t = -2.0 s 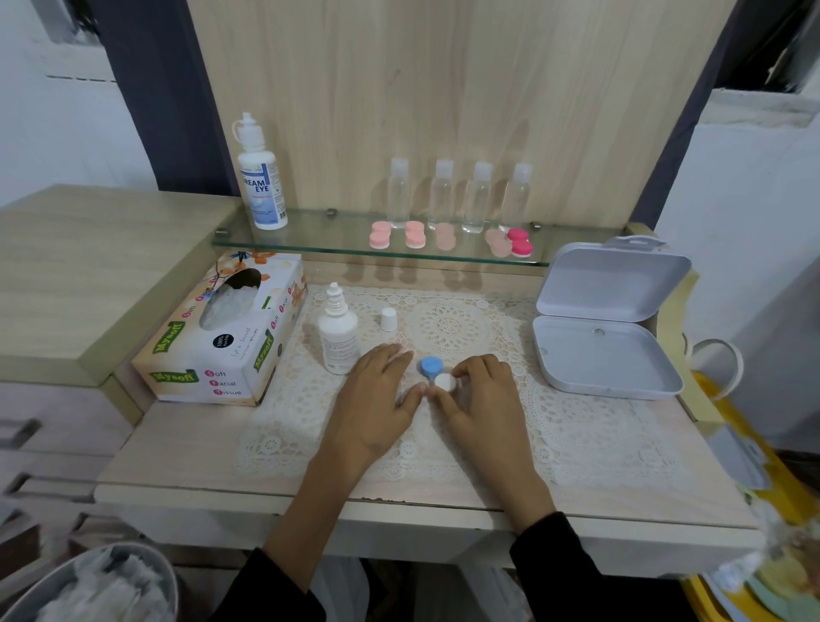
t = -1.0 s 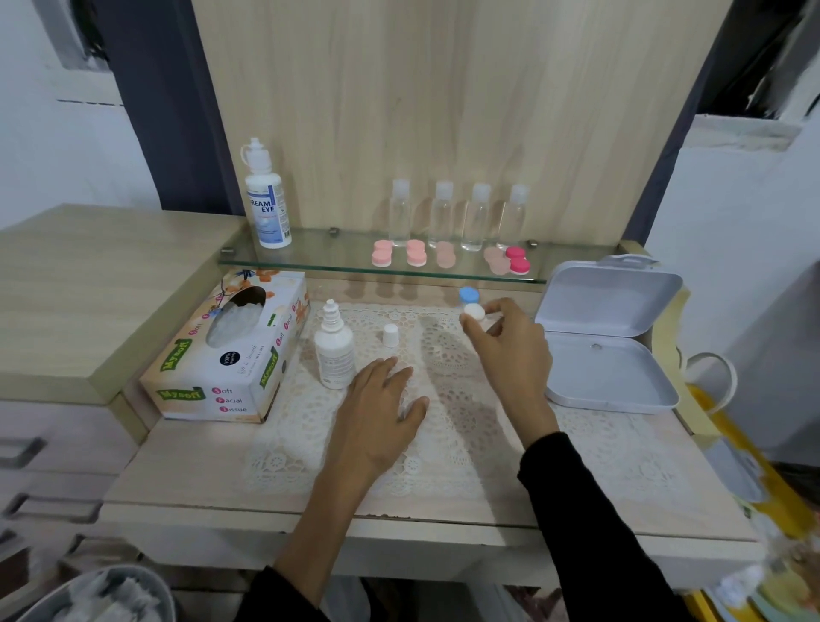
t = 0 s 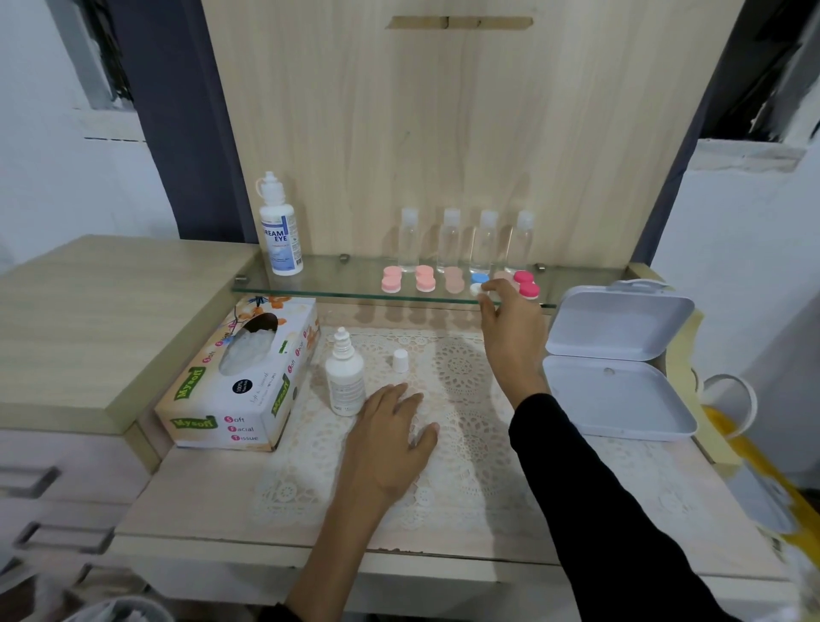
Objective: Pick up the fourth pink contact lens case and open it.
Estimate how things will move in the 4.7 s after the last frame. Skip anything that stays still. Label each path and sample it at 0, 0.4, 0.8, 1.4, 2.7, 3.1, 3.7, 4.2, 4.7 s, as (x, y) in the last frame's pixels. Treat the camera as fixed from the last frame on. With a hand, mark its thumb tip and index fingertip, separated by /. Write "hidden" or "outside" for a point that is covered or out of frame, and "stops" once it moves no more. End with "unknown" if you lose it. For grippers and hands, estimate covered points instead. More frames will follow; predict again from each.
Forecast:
clear contact lens case base: hidden hidden (507, 292) (469, 381) (448, 428) stops
pale pink lens case lid: (502, 276) (502, 276) (501, 284) (459, 371) (437, 424) stops
pale pink lens case lid: hidden hidden (512, 295) (478, 385) (460, 425) stops
left hand: (435, 423)/(420, 389) (434, 423)/(419, 388) (434, 423)/(419, 388) (434, 422)/(420, 387) (443, 427)/(433, 415) (437, 429)/(438, 410) (447, 429)/(433, 408) (445, 430)/(434, 393) (443, 427)/(433, 413)
right hand: (487, 293)/(486, 285) (491, 293)/(512, 277) (498, 292)/(519, 280) (472, 384)/(473, 374) (467, 432)/(450, 413) (465, 430)/(449, 412) stops

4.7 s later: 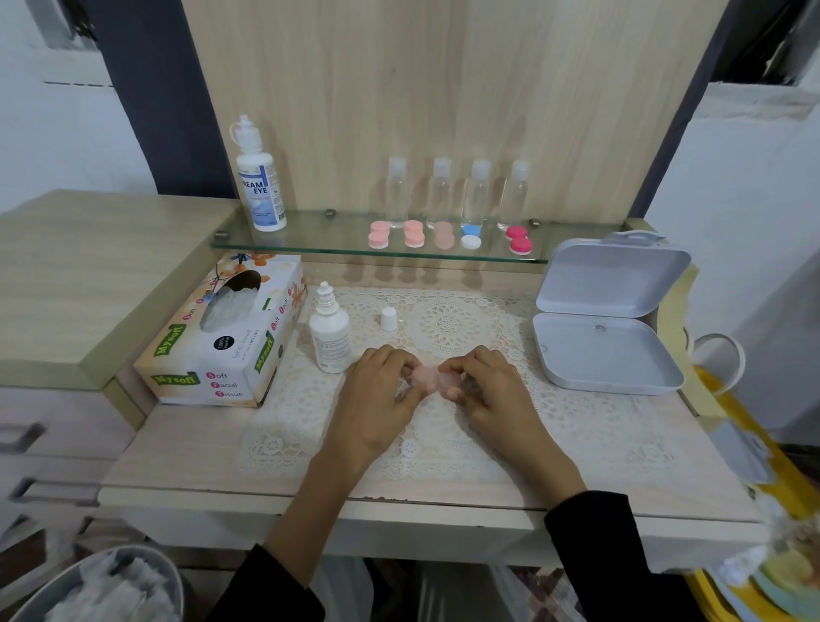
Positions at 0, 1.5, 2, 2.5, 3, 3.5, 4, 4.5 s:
pale pink lens case lid: (424, 377) (418, 351) stops
pale pink lens case lid: (448, 380) (447, 379) (446, 380) (449, 378) (447, 378) (448, 378) (463, 353) (444, 352)
right hand: (449, 389)/(438, 368) (428, 388)/(438, 365) (439, 385)/(446, 375) (427, 385)/(453, 371) (436, 379)/(449, 363) (437, 378)/(450, 370) (459, 354)/(454, 348) (453, 347)/(450, 331)

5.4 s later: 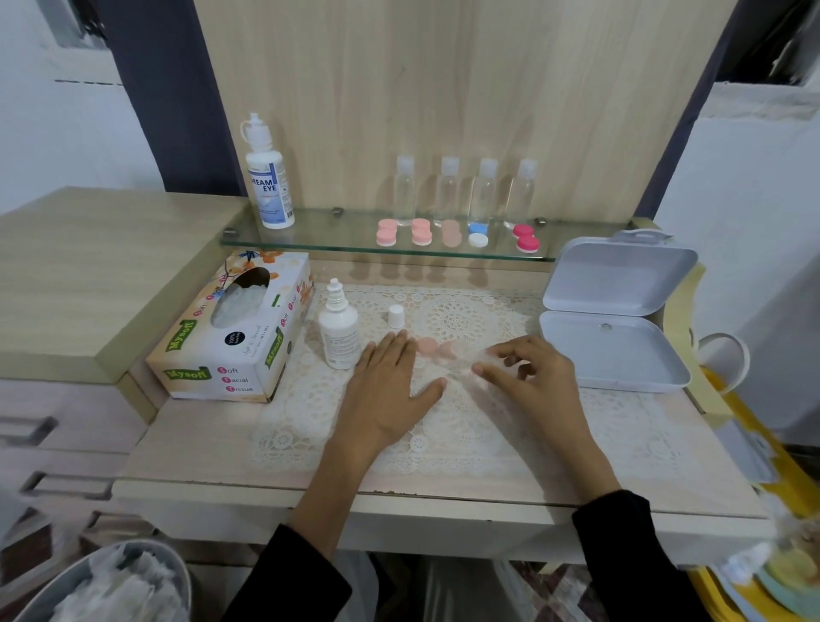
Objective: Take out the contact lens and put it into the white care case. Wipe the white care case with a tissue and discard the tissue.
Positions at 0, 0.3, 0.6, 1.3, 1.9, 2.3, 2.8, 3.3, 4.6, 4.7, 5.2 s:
clear contact lens case base: (469, 364) (567, 324) (595, 332) (582, 328) (440, 377) stops
white tissue: (240, 304) (240, 304) (240, 304) (240, 304) (240, 304) (240, 304) hidden hidden (254, 294) stops
left hand: (442, 374)/(411, 329) (441, 373)/(412, 330) (442, 374)/(413, 330) (441, 373)/(414, 330) (417, 374)/(419, 347) (403, 362)/(418, 349) (254, 297)/(287, 287) (251, 297)/(253, 294) (248, 292)/(231, 296) (250, 302)/(232, 297) (227, 281)/(223, 271)
right hand: (474, 365)/(485, 356) (562, 330)/(576, 325) (593, 344)/(601, 321) (584, 339)/(599, 319) (445, 381)/(451, 363) (443, 387)/(452, 360) (442, 386)/(451, 364) (445, 382)/(448, 366) stops

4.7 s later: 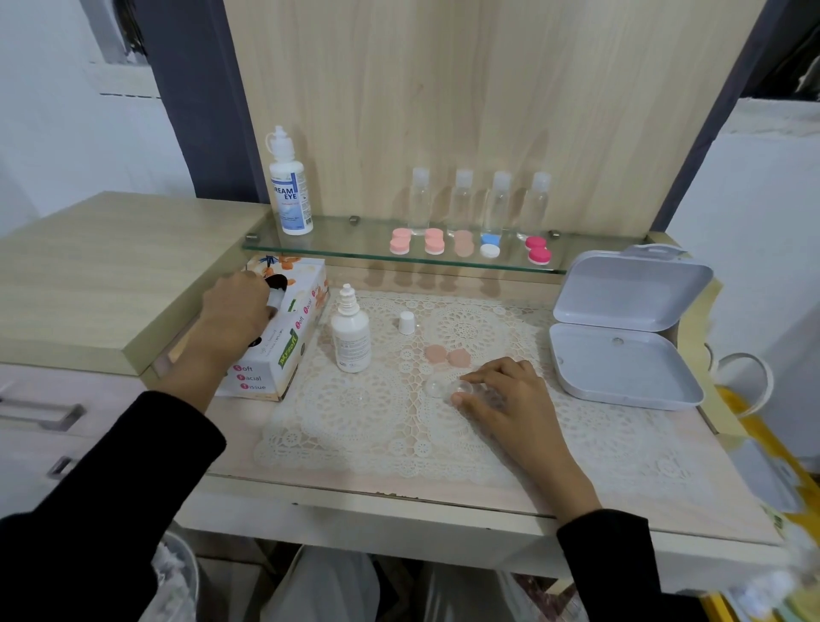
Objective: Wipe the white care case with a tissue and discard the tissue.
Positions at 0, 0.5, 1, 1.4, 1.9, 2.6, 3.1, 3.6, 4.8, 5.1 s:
white tissue: (274, 298) (271, 293) (265, 269) (275, 230) (442, 334) (441, 384) (444, 379) stops
left hand: (268, 304)/(252, 298) (247, 283)/(244, 274) (239, 245)/(256, 241) (263, 241)/(254, 209) (416, 328)/(436, 318) (435, 380)/(438, 362) (442, 405)/(430, 384) (424, 401)/(423, 388) (445, 383)/(443, 368) (442, 380)/(438, 362)

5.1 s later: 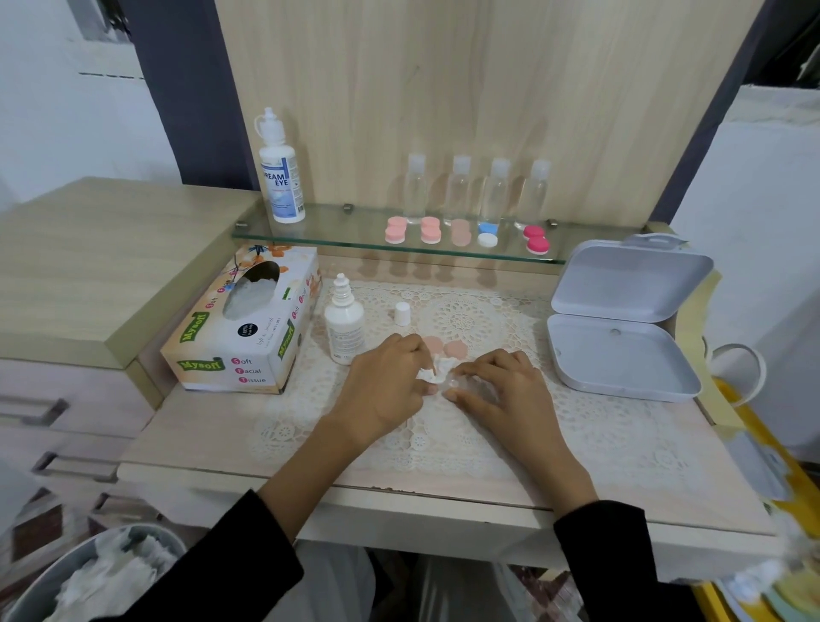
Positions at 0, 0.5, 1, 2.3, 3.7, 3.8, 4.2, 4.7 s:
clear contact lens case base: (448, 382) (444, 381) (441, 381) (436, 379) (432, 379) (431, 379) (432, 381) (439, 369)
white tissue: (439, 368) (430, 357) (435, 356) (453, 365) (440, 357) (439, 359) (444, 363) (472, 362)
left hand: (439, 372)/(434, 354) (435, 363)/(427, 359) (432, 358)/(429, 344) (441, 383)/(439, 363) (439, 393)/(438, 369) (438, 393)/(437, 369) (440, 392)/(439, 368) (440, 370)/(440, 353)
right hand: (446, 388)/(452, 368) (447, 387)/(451, 367) (455, 377)/(462, 351) (464, 378)/(459, 371) (449, 366)/(442, 364) (447, 369)/(440, 369) (458, 366)/(454, 376) (482, 347)/(473, 359)

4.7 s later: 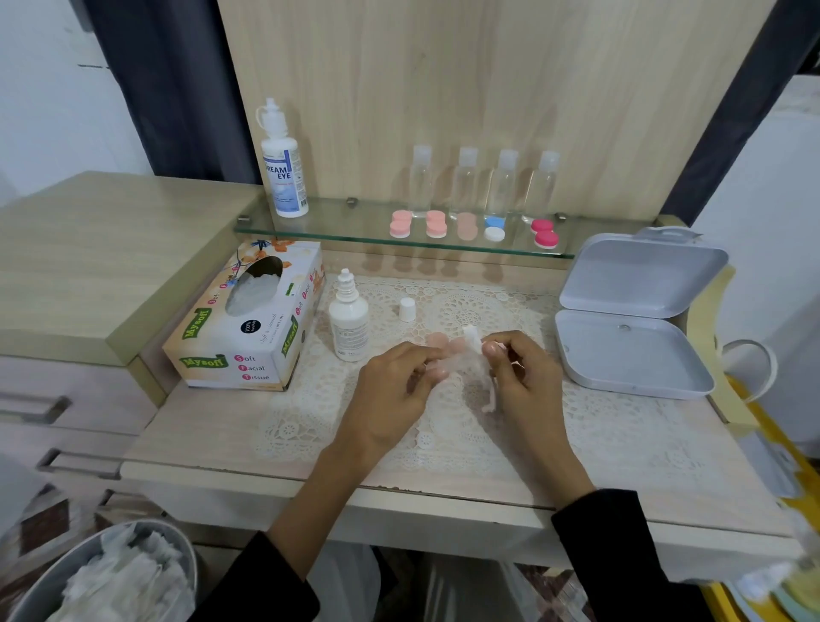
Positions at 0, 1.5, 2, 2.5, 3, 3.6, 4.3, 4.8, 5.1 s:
clear contact lens case base: (446, 365) (446, 379) (441, 366) (451, 373) (450, 365) (447, 366) (421, 359) (256, 387) (71, 432)
white tissue: (479, 359) (464, 353) (429, 369) (482, 356) (494, 353) (489, 354) (454, 362) (301, 398) (142, 447)
left hand: (446, 367)/(447, 349) (438, 364)/(447, 378) (420, 366)/(438, 368) (435, 359)/(442, 375) (443, 361)/(443, 360) (436, 363)/(440, 356) (409, 353)/(415, 348) (241, 392)/(248, 383) (70, 432)/(80, 421)
right hand: (489, 344)/(480, 356) (462, 360)/(458, 355) (432, 384)/(430, 380) (477, 352)/(474, 350) (489, 347)/(484, 344) (496, 347)/(491, 338) (462, 359)/(455, 351) (316, 395)/(304, 391) (166, 435)/(153, 432)

